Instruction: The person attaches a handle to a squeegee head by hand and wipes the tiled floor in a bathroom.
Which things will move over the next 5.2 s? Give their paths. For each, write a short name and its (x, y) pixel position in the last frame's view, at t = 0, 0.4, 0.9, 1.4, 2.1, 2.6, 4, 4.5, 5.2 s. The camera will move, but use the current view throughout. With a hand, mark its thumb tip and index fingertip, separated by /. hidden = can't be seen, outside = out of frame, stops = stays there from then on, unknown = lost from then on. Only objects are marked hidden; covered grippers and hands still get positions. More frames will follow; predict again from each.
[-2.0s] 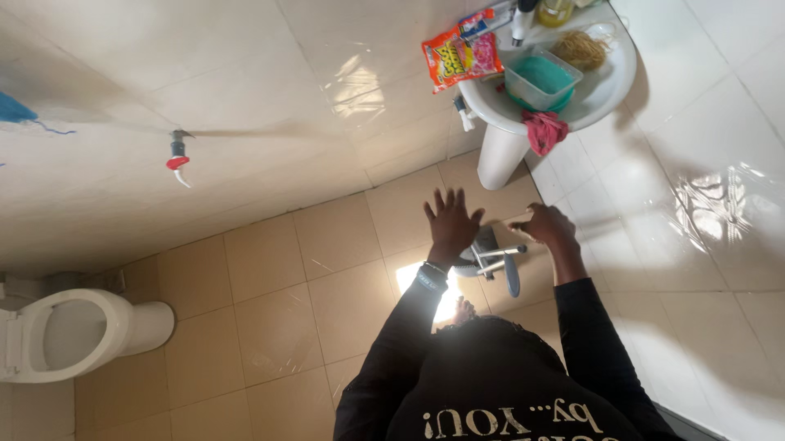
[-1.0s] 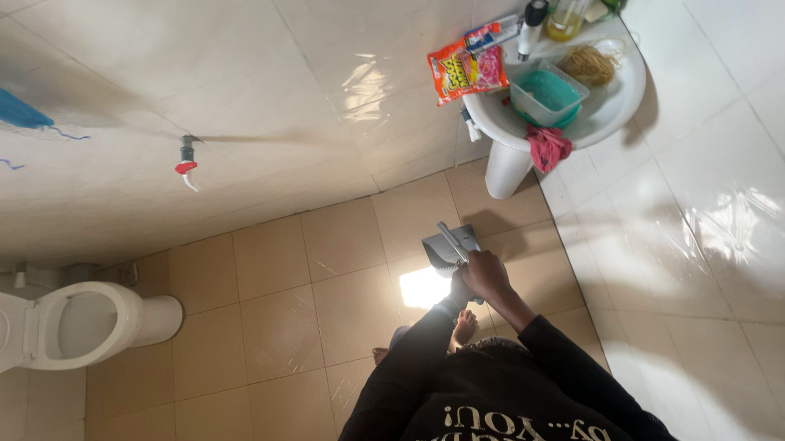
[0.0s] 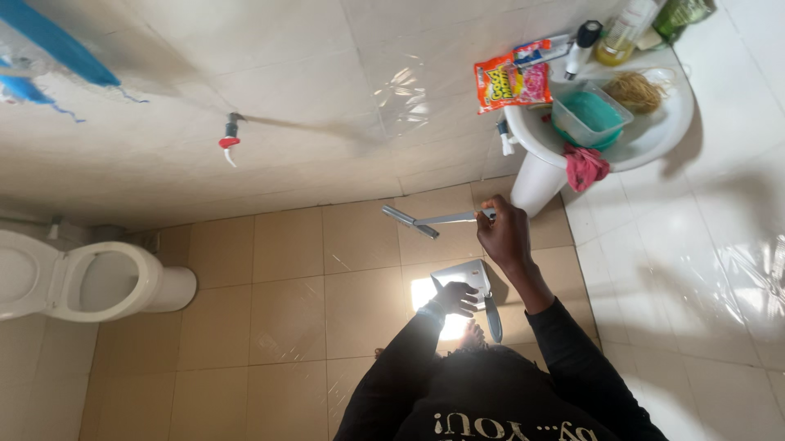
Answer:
grey long-handled broom: (446, 219) (494, 252) (492, 286) (438, 366) (349, 324) (292, 286) (71, 356) (7, 325) outside
left hand: (472, 284)/(481, 292) (516, 317)/(506, 290) outside outside (379, 289)/(375, 290) (320, 256)/(319, 254) (140, 316)/(142, 314) (79, 298)/(87, 296) (61, 252)/(68, 253)
right hand: (476, 211)/(484, 207) (504, 218)/(516, 216) (509, 235)/(522, 234) (461, 292)/(477, 279) (287, 324)/(288, 290) (216, 254)/(221, 251) outside outside outside

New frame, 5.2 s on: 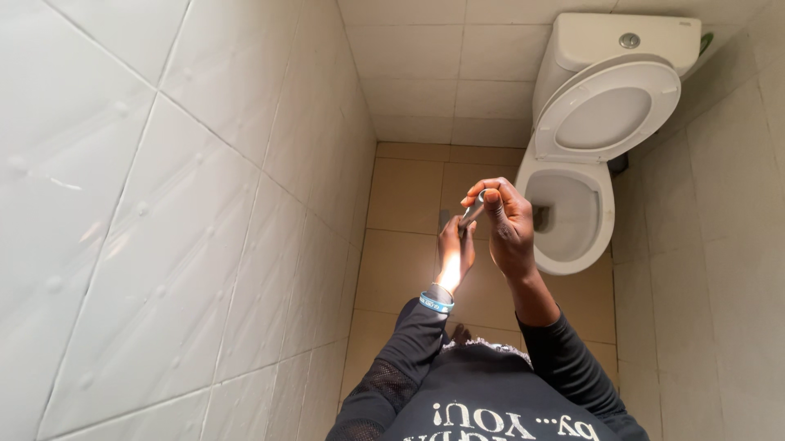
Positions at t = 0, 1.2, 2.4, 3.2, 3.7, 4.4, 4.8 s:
grey long-handled broom: (467, 217) (460, 146) (458, 144) (453, 161) (505, 142) (495, 145) (491, 146)
left hand: (471, 222)/(469, 224) (468, 170)/(462, 172) (477, 165)/(478, 158) (463, 179)/(465, 174) (504, 166)/(508, 161) (494, 173)/(499, 165) (490, 168)/(492, 159)
right hand: (491, 193)/(472, 196) (478, 95)/(468, 103) (489, 115)/(489, 131) (477, 148)/(475, 157) (532, 124)/(518, 137) (537, 132)/(522, 142) (519, 126)/(509, 140)

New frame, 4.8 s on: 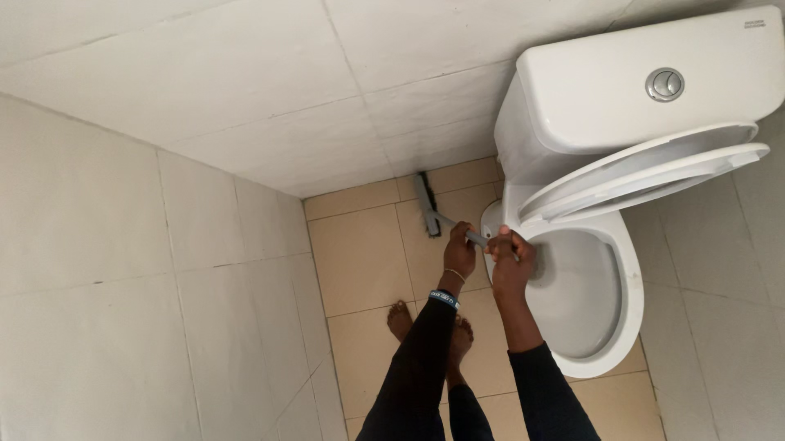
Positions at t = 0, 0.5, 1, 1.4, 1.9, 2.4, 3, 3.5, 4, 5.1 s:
grey long-handled broom: (466, 233) (461, 240) (465, 237) (455, 242) (440, 237) (431, 256) (415, 252) (382, 244) (363, 241) (337, 238)
left hand: (471, 240)/(471, 228) (478, 248)/(471, 240) (474, 241)/(473, 234) (468, 247)/(466, 241) (465, 242)/(454, 242) (445, 257)/(441, 253) (437, 253)/(430, 255) (404, 242)/(401, 245) (393, 241)/(387, 243) (370, 240)/(363, 239)
right hand: (505, 226)/(495, 252) (480, 242)/(480, 270) (485, 247)/(488, 276) (483, 251)/(485, 278) (464, 248)/(468, 274) (450, 254)/(462, 275) (425, 261)/(443, 285) (382, 263)/(403, 282) (369, 266)/(383, 282) (332, 269)/(346, 286)

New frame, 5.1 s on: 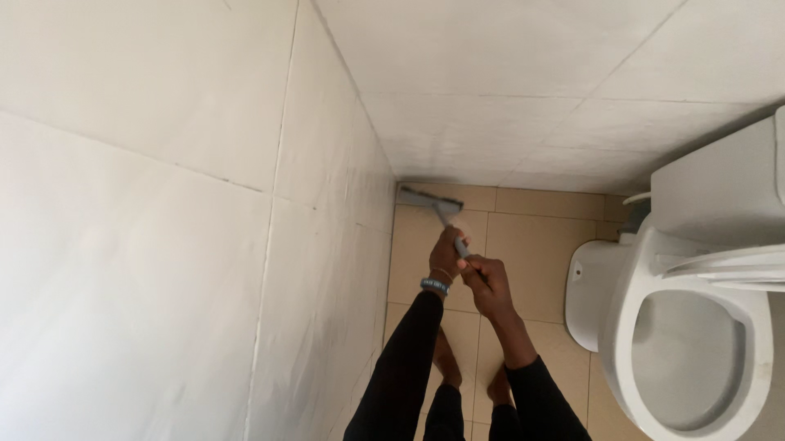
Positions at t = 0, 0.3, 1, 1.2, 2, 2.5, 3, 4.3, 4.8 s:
grey long-handled broom: (450, 230) (446, 239) (451, 253) (453, 246) (440, 252) (439, 238) (443, 246) (440, 251) (441, 243)
left hand: (467, 242)/(459, 238) (468, 246)/(458, 243) (466, 254)/(463, 250) (470, 248)/(466, 244) (462, 259)/(456, 260) (461, 248)/(452, 247) (465, 249)/(458, 256) (462, 254)/(457, 261) (463, 244)/(455, 252)
right hand: (462, 261)/(469, 282) (457, 256)/(472, 278) (486, 251)/(478, 268) (487, 249)/(482, 275) (466, 264)/(470, 286) (460, 259)/(467, 282) (468, 265)/(475, 287) (466, 267)/(472, 286) (455, 256)/(467, 278)

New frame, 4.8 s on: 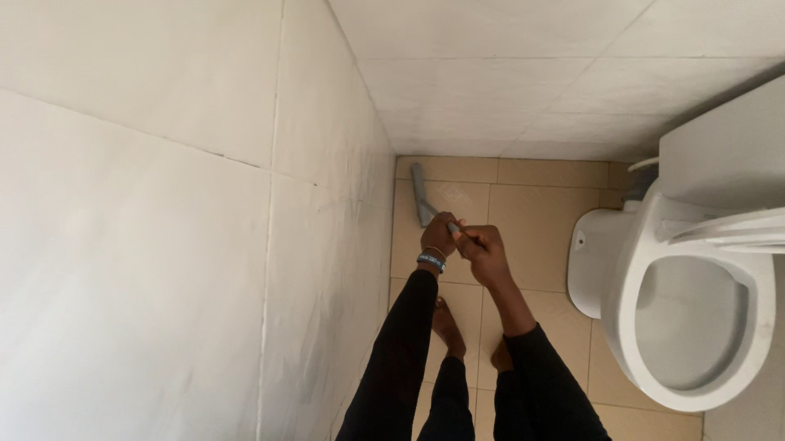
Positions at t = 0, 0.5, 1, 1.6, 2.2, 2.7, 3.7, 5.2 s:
grey long-handled broom: (442, 220) (445, 223) (439, 222) (442, 243) (460, 237) (467, 232) (432, 250) (432, 231)
left hand: (463, 221)/(455, 229) (464, 231)/(459, 233) (456, 224)/(450, 230) (461, 239)/(453, 247) (479, 242)/(466, 246) (486, 235)/(475, 240) (443, 243)/(437, 243) (450, 233)/(440, 231)
right hand: (457, 233)/(470, 254) (471, 242)/(485, 261) (465, 230)/(476, 253) (488, 238)/(495, 263) (514, 258)/(506, 284) (507, 238)/(506, 261) (462, 290)/(466, 290) (456, 276)/(458, 278)

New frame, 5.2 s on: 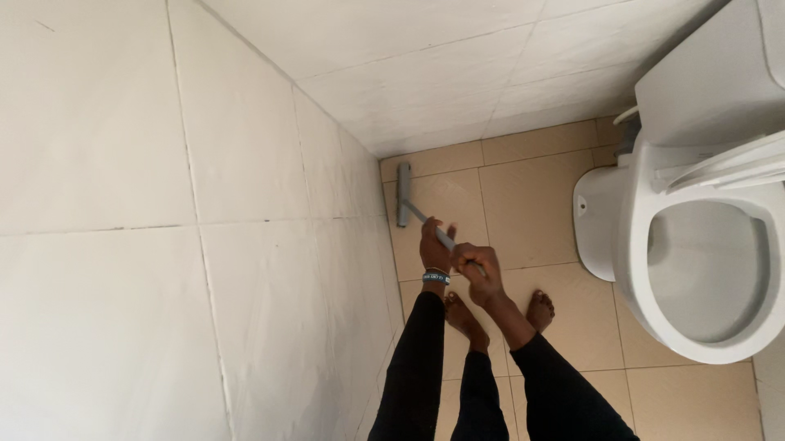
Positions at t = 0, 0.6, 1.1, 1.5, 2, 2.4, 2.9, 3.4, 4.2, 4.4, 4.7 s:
grey long-handled broom: (432, 227) (435, 237) (446, 239) (456, 235) (484, 232) (539, 231) (562, 228) (560, 230) (589, 216) (574, 222) (607, 228)
left hand: (451, 224)/(441, 224) (455, 239)/(447, 243) (464, 250)/(460, 245) (474, 253)/(467, 232) (501, 240)/(489, 222) (548, 243)/(536, 226) (571, 237)/(559, 228) (561, 241)/(555, 231) (591, 226)/(582, 221) (578, 226)/(569, 224) (599, 237)/(598, 232)
right hand: (464, 268)/(466, 269) (473, 279)/(475, 281) (460, 261)/(467, 271) (482, 253)/(472, 248) (530, 249)/(516, 247) (557, 266)/(547, 258) (610, 256)/(599, 268) (624, 255)/(612, 265) (642, 242)/(632, 251) (643, 237)/(637, 248) (659, 259)/(647, 270)

